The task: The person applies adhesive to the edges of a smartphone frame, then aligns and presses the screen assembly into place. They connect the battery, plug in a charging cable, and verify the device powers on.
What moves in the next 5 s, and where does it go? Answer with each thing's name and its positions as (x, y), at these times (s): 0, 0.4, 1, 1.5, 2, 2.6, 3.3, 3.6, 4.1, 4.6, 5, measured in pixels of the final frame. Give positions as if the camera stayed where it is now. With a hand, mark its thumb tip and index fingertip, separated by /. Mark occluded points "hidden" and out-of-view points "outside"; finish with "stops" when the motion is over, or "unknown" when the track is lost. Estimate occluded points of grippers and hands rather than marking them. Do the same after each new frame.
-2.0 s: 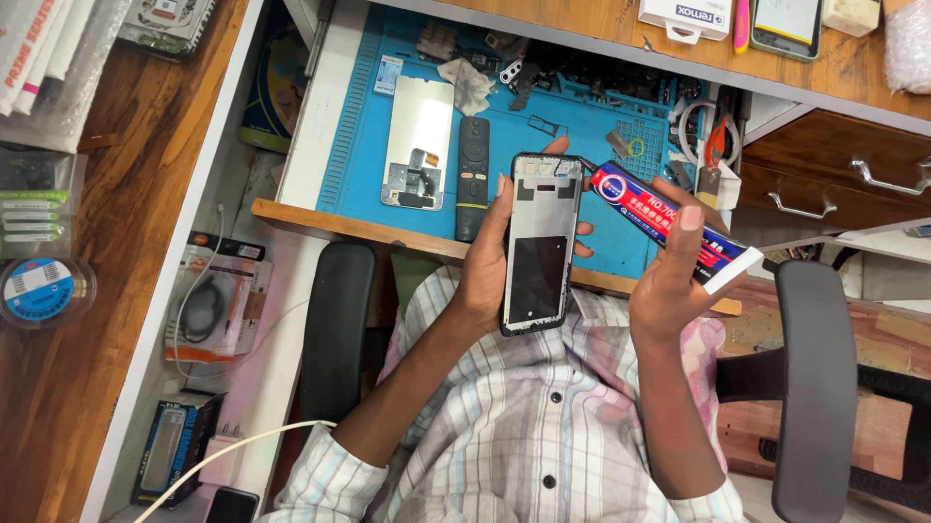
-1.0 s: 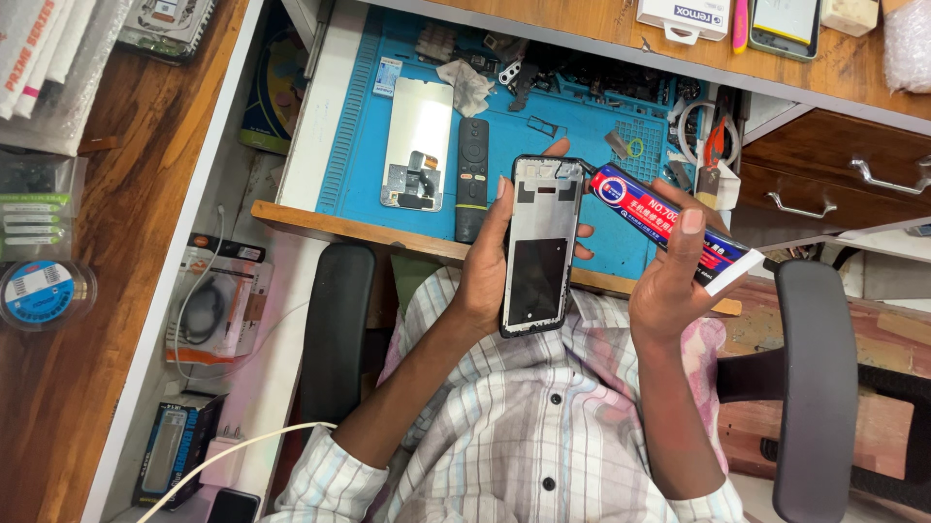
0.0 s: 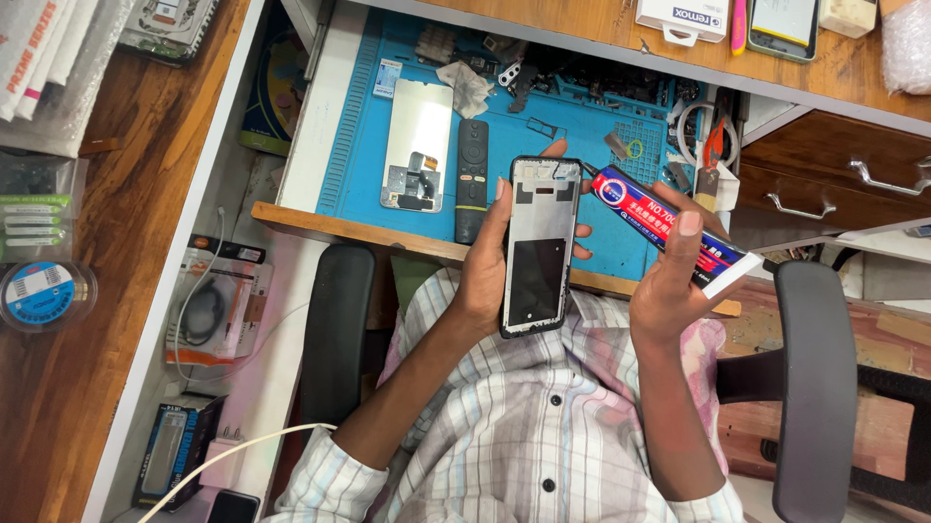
smartphone frame without screen: (541, 245) (540, 245) (542, 246) (554, 235) (597, 246) (536, 229) stops
red and blue adhesive tube: (668, 227) (664, 229) (652, 241) (697, 243) (703, 190) (701, 265) (552, 299) (552, 298) (549, 299) (547, 303) (555, 297)
left hand: (497, 178)/(559, 146) (497, 180)/(558, 146) (504, 188)/(558, 148) (534, 206)/(525, 136) (480, 240)/(546, 141) (499, 184)/(564, 149) (494, 189)/(553, 147) (498, 192)/(556, 153) stops
right hand: (690, 216)/(683, 205) (682, 217)/(666, 201) (656, 228)/(651, 204) (736, 247)/(716, 219) (757, 209)/(686, 175) (734, 288)/(706, 229) (537, 293)/(542, 259) (535, 293)/(540, 257) (533, 294)/(539, 259) (531, 300)/(537, 262) (539, 290)/(544, 257)

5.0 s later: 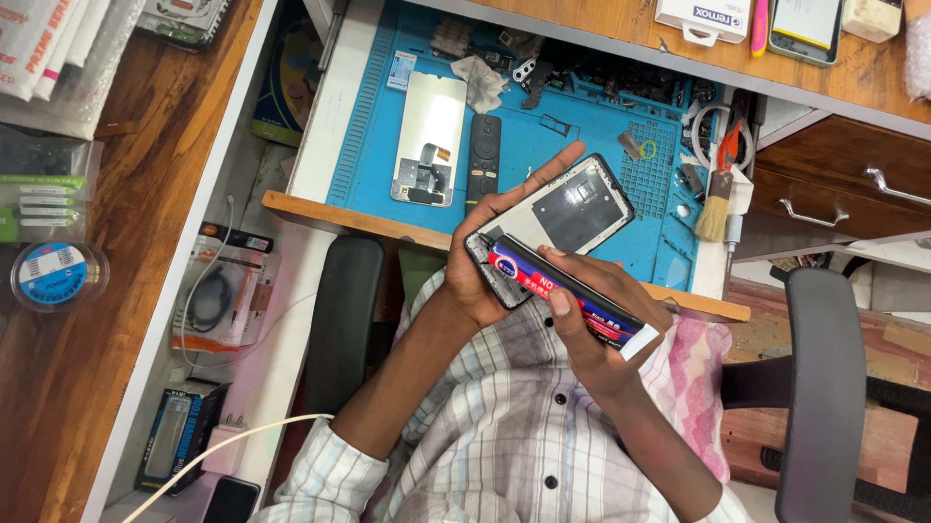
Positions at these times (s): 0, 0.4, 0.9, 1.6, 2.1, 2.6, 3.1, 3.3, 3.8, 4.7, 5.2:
red and blue adhesive tube: (567, 295) (567, 295) (566, 293) (570, 286) (577, 284) (576, 286) (586, 282) (579, 283) (587, 280) (589, 280) (594, 276)
right hand: (551, 288)/(558, 255) (551, 288)/(559, 256) (553, 286)/(558, 254) (556, 278)/(562, 246) (564, 277)/(567, 244) (563, 279)/(567, 247) (570, 274)/(575, 243) (567, 277)/(571, 244) (575, 272)/(579, 240) (577, 273)/(582, 240) (583, 270)/(587, 237)

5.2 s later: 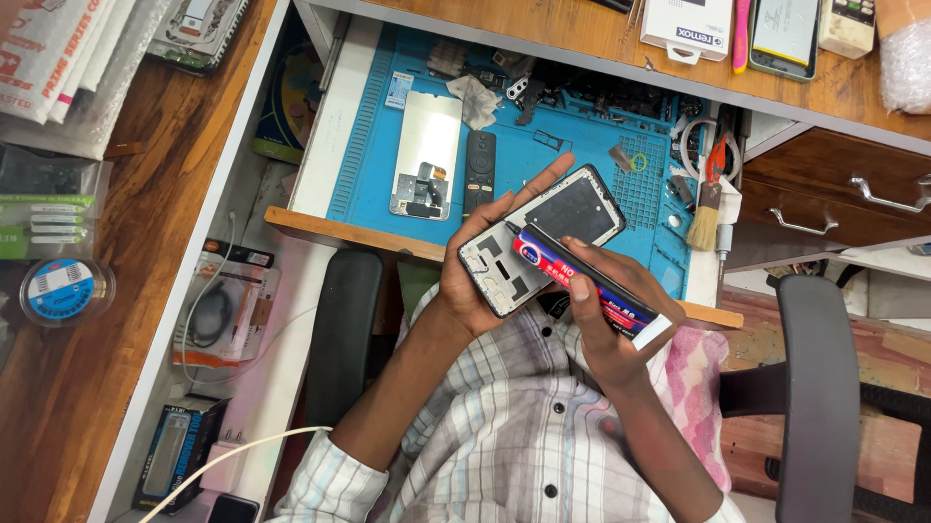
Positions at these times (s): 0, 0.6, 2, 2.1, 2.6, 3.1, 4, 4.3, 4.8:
red and blue adhesive tube: (588, 283) (591, 284) (594, 282) (598, 279) (610, 275) (606, 278) (619, 275) stops
right hand: (576, 278)/(580, 246) (579, 278)/(584, 246) (582, 276)/(589, 243) (586, 272)/(594, 241) (598, 265)/(605, 235) (597, 270)/(603, 239) (607, 266)/(615, 236) stops

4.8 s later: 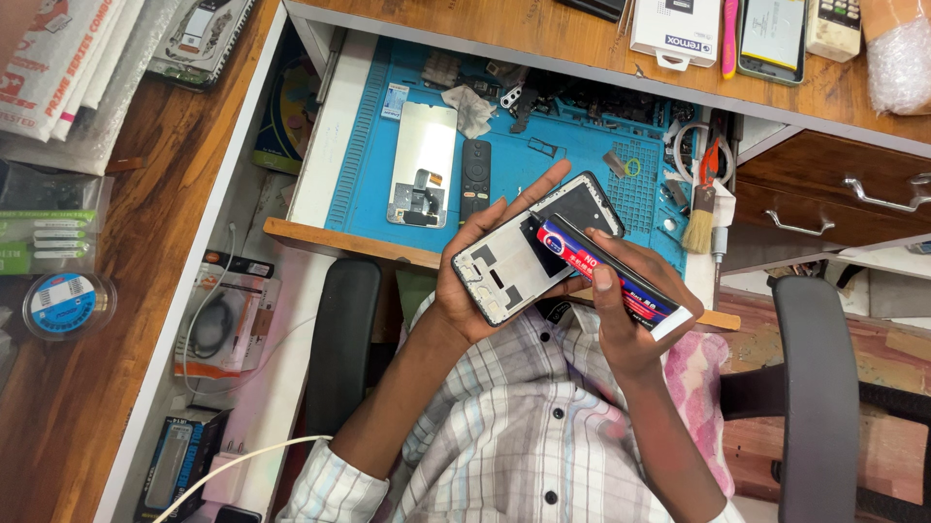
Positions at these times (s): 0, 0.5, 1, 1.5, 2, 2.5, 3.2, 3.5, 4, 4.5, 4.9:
red and blue adhesive tube: (610, 275) (616, 269) (613, 270) (621, 267) (621, 266) (620, 267) (628, 266) (625, 267) (629, 266) (628, 266) (636, 262)
right hand: (600, 264)/(605, 236) (605, 259)/(609, 231) (603, 259)/(609, 232) (610, 256)/(615, 229) (611, 256)/(615, 229) (609, 256)/(615, 229) (617, 255)/(622, 228) (615, 257)/(619, 230) (618, 254)/(624, 228) stops

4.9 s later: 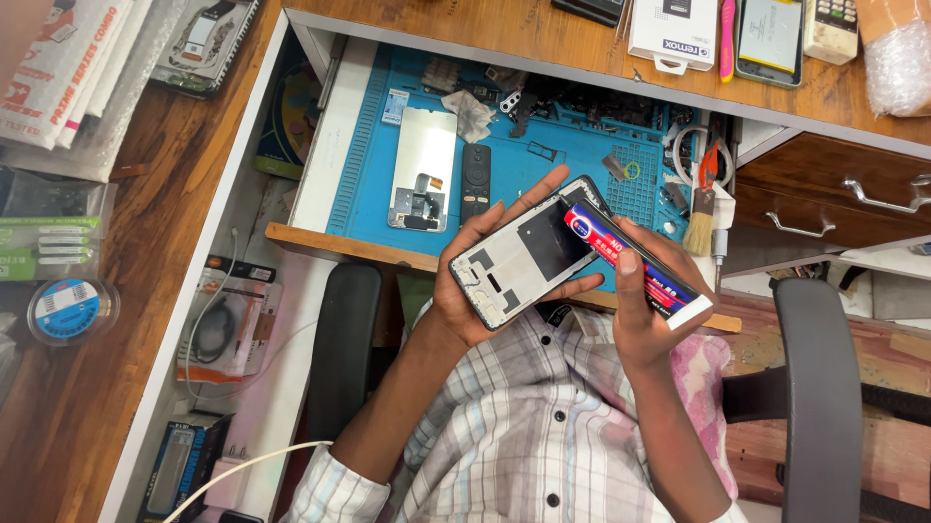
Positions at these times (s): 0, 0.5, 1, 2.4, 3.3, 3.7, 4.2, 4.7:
red and blue adhesive tube: (636, 263) (632, 267) (641, 261) (650, 257) (647, 260) (648, 260) (654, 257) (655, 257)
right hand: (623, 253)/(628, 227) (623, 255)/(630, 229) (631, 249)/(638, 224) (639, 245)/(648, 220) (638, 246)/(645, 223) (639, 248)/(646, 222) (644, 246)/(651, 223) (647, 243)/(655, 221)

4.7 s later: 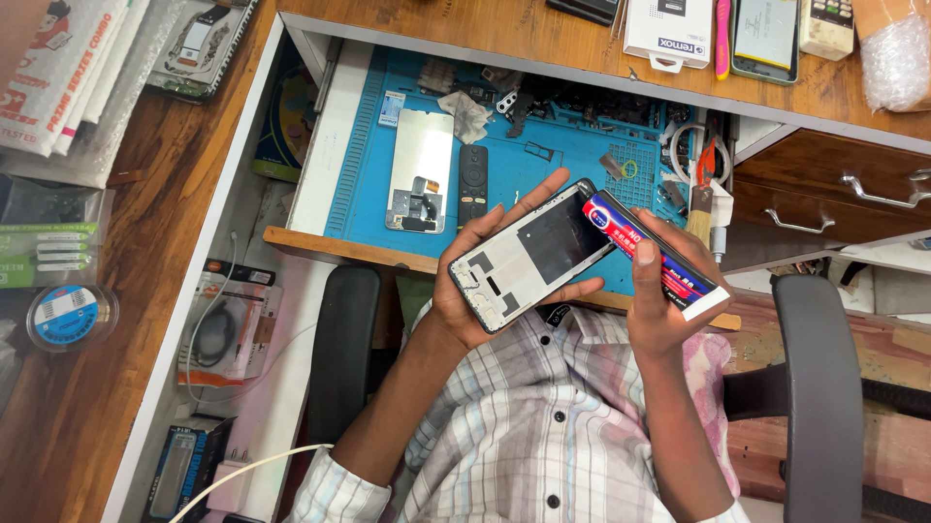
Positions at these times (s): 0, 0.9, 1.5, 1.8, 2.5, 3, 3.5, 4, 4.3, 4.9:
left hand: (496, 202)/(563, 172) (496, 201)/(563, 173) (496, 202)/(563, 172) (497, 203)/(562, 172) (499, 206)/(564, 174) (502, 210)/(563, 174) (504, 223)/(564, 176) (513, 230)/(569, 178) stops

